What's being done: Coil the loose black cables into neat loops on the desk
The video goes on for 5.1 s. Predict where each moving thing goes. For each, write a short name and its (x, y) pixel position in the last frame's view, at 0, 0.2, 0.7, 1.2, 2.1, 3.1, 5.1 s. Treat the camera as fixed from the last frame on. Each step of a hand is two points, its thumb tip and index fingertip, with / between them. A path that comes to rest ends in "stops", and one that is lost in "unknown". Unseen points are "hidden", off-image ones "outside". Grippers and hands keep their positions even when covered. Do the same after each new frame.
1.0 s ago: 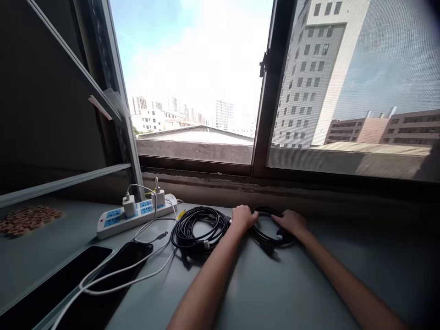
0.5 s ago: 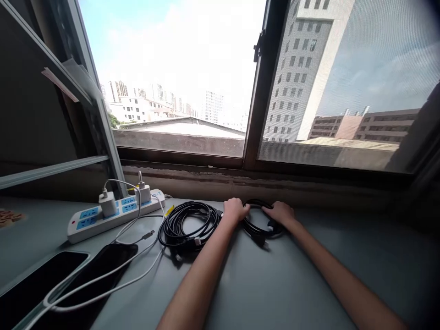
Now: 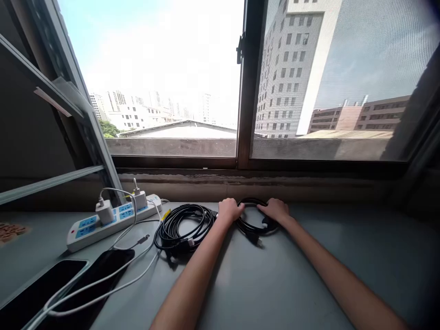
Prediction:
short black HDMI cable: (256, 218) (256, 219) (257, 218) (247, 197) (257, 221) (258, 222) (257, 176)
left hand: (242, 203)/(234, 207) (242, 204)/(234, 207) (241, 207)/(236, 204) (243, 177)/(235, 182) unknown
right hand: (260, 206)/(268, 210) (260, 207)/(267, 209) (261, 208)/(267, 209) (255, 192)/(261, 194) (264, 209)/(267, 207) (261, 179)/(265, 178) (356, 117)/(342, 105)

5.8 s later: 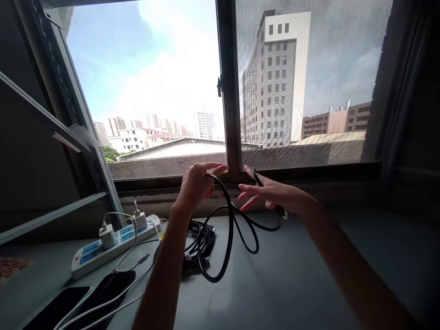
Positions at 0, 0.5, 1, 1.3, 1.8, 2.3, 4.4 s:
short black HDMI cable: (235, 223) (230, 247) (266, 224) (329, 222) outside hidden (259, 288)
left hand: (226, 169)/(225, 167) (234, 164)/(229, 164) (237, 194)/(240, 153) (264, 189)/(274, 162) unknown
right hand: (240, 185)/(249, 166) (226, 211)/(224, 191) (251, 207)/(242, 163) (315, 195)/(283, 153) outside/(298, 310) unknown

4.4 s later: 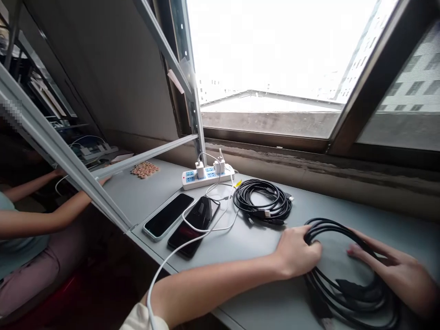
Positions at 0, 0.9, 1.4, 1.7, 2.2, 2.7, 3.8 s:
short black HDMI cable: (347, 272) (340, 267) (345, 262) (343, 268) (347, 285) (344, 286) (342, 285)
left hand: (316, 243)/(325, 238) (333, 232)/(317, 238) (333, 227)/(312, 238) (328, 224)/(304, 234) (331, 228)/(313, 250) (328, 233)/(320, 253) (329, 236)/(322, 240)

